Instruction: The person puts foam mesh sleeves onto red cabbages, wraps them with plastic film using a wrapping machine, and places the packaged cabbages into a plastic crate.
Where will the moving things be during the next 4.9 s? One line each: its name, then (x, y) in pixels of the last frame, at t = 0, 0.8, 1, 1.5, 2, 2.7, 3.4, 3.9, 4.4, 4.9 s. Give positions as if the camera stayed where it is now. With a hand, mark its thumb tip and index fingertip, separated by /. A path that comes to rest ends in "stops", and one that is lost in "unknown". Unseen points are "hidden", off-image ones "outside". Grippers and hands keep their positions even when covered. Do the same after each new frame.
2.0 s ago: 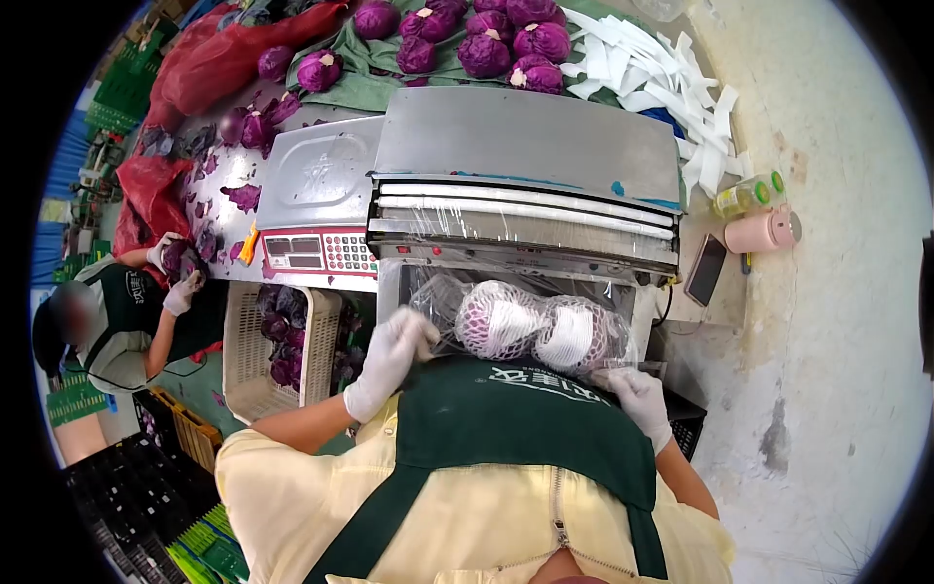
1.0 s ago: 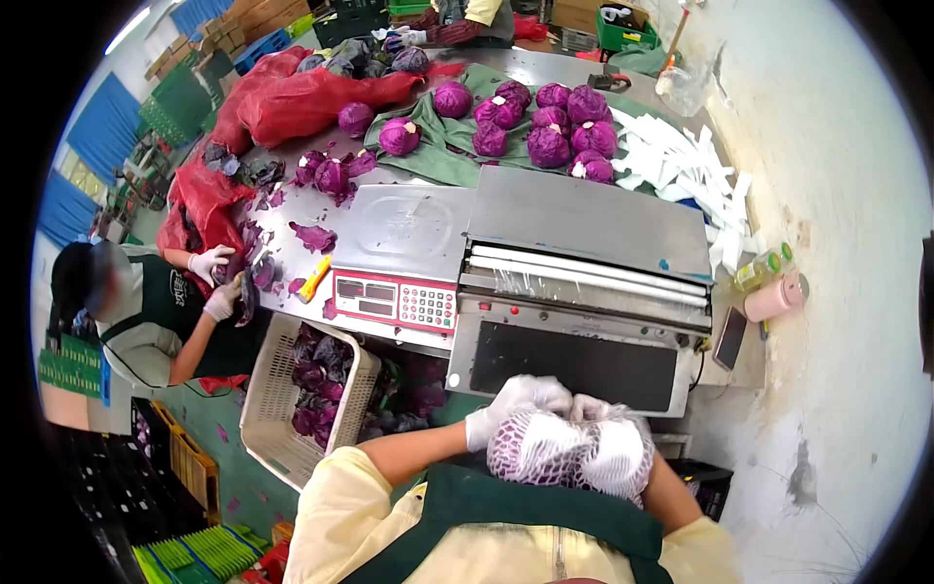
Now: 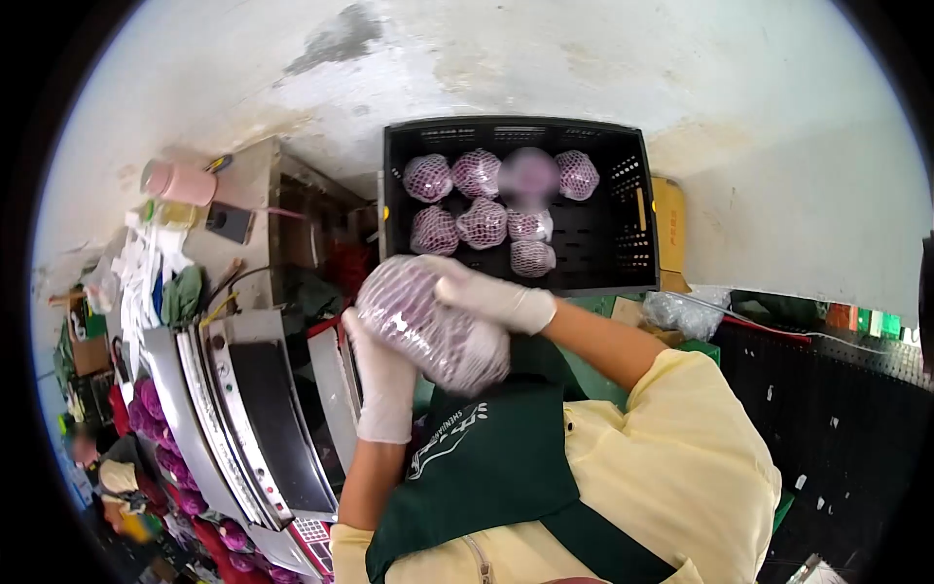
wrapped two-pack of netted red cabbages: (432, 324) (572, 235) (564, 242) (556, 240) hidden hidden hidden hidden hidden hidden
large red cabbage: (229, 538) (229, 538) (229, 538) (229, 538) (229, 538) (226, 537) (246, 564) (266, 558) (269, 567) (272, 566)
left hand: (358, 310)/(386, 288) (372, 306)/(384, 294) (364, 318)/(376, 308) (359, 354)/(370, 339) (291, 532)/(275, 515) (232, 528)/(215, 543) (243, 564)/(246, 571) (267, 559)/(271, 576) (267, 577)/(282, 582) (268, 568)/(287, 579)
right hand: (438, 285)/(414, 263) (582, 214)/(592, 210) (578, 215)/(580, 220) (570, 213)/(576, 210) (275, 299)/(269, 273) (301, 263)/(296, 276) (285, 279)/(284, 279) (201, 290)/(195, 287) (170, 269)/(172, 269) (106, 273)/(106, 261)

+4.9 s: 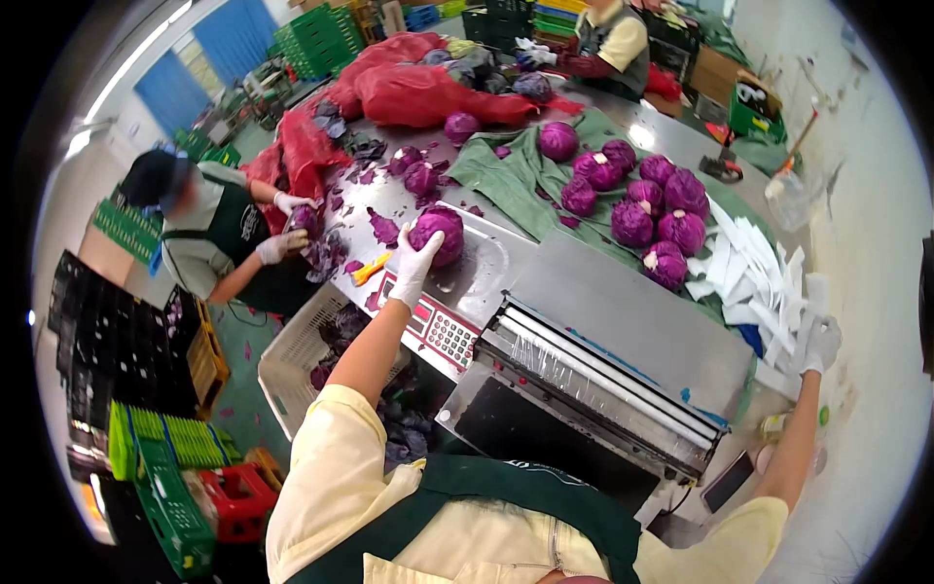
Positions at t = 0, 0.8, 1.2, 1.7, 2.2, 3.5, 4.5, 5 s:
large red cabbage: (436, 235) (433, 237) (433, 237) (433, 237) (428, 270) (646, 344) stops
white foam mesh sleeve: (804, 339) (558, 462) (535, 363) (439, 212) (439, 261) (644, 355) stops
sheet of clear plastic film: hidden hidden hidden hidden hidden (591, 393) (591, 393) (618, 405)
left hand: (438, 232)/(409, 225) (487, 353)/(492, 345) (443, 310)/(453, 318) (397, 211)/(395, 216) (397, 236)/(425, 245) (628, 313)/(636, 304) (533, 320)/(565, 311) (545, 352)/(544, 364)
right hand: (815, 319)/(821, 321) (527, 374)/(518, 357) (491, 330)/(495, 312) (463, 202)/(466, 212) (462, 239)/(460, 239) (687, 336)/(672, 319) (708, 441)/(712, 409) (688, 454)/(690, 456)

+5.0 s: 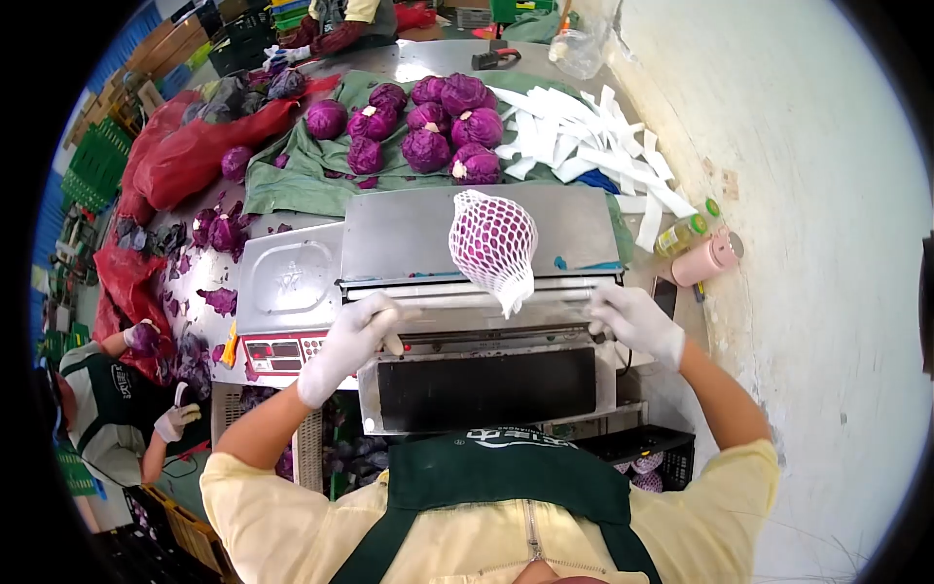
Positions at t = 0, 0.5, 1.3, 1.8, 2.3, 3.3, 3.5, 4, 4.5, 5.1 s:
large red cabbage: (492, 239) (492, 224) (516, 396) (523, 441) (522, 459) (618, 545) (609, 567) (629, 550) hidden hidden
white foam mesh sleeve: (495, 247) (497, 226) (519, 395) (525, 438) (525, 454) (619, 545) (609, 567) (629, 550) hidden hidden
sheet of clear plastic film: (496, 311) (491, 240) (499, 390) (517, 443) (521, 457) (619, 546) (609, 567) (629, 550) hidden hidden
left hand: (396, 310)/(405, 320) (487, 258)/(478, 182) (449, 435)/(443, 412) (448, 438)/(454, 451) (495, 429)/(488, 431) (597, 493)/(598, 485) (599, 494)/(596, 490) (591, 499)/(589, 496) (377, 445)/(381, 414) (200, 227)/(176, 225)
right hand: (596, 311)/(600, 312) (516, 216)/(508, 181) (564, 407)/(541, 403) (590, 430)/(585, 445) (515, 440)/(506, 431) (636, 550)/(630, 530) (620, 559)/(629, 565) (640, 531)/(651, 527) (602, 393)/(612, 386) (615, 378)/(626, 381)

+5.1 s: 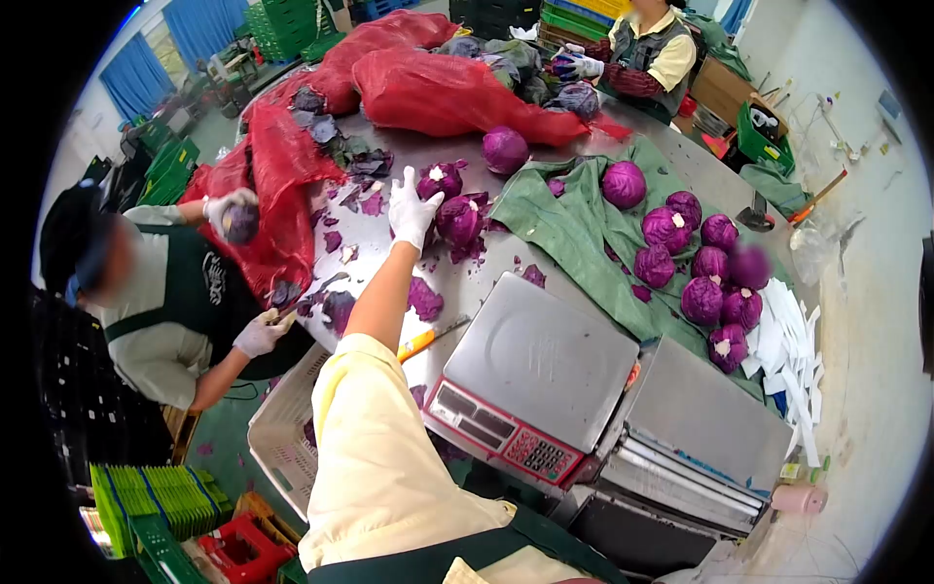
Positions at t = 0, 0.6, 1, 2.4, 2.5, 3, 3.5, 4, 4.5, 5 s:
red cabbage with pale stem: (439, 182) (444, 162) (562, 301) (564, 355) (564, 355) (564, 355) (564, 355) (564, 355) (564, 355) (544, 383)
white foam mesh sleeve: hidden hidden hidden hidden hidden hidden hidden hidden (787, 440) (829, 418)
left hand: (440, 197)/(409, 168) (460, 156)/(429, 146) (561, 332)/(574, 261) (425, 316)/(463, 321) (417, 308)/(454, 314) (446, 319)/(474, 324) (507, 453)/(537, 428) (581, 574)/(588, 561) (559, 387)/(535, 356) (542, 405)/(534, 367)
right hand: (706, 560)/(706, 563) (696, 574)/(698, 567) (700, 568)/(700, 571) (699, 563)/(700, 568) (699, 564)/(700, 568) (701, 563)/(701, 567) (724, 569)/(733, 567) (799, 449)/(813, 434) (804, 434)/(807, 429) (836, 422)/(836, 414)

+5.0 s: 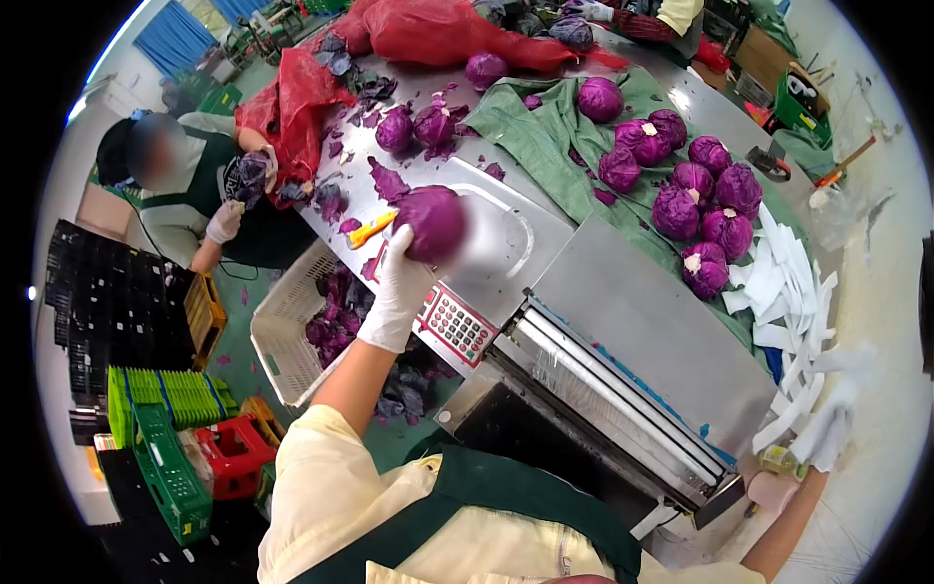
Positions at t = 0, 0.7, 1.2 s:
red cabbage with pale stem: (430, 223) (453, 224) (401, 237)
white foam mesh sleeve: (832, 401) (707, 293) (502, 290)
left hand: (406, 226)/(425, 209) (471, 254)/(450, 194) (391, 253)/(390, 216)
right hand: (839, 408)/(840, 400) (718, 309)/(716, 305) (525, 298)/(535, 302)

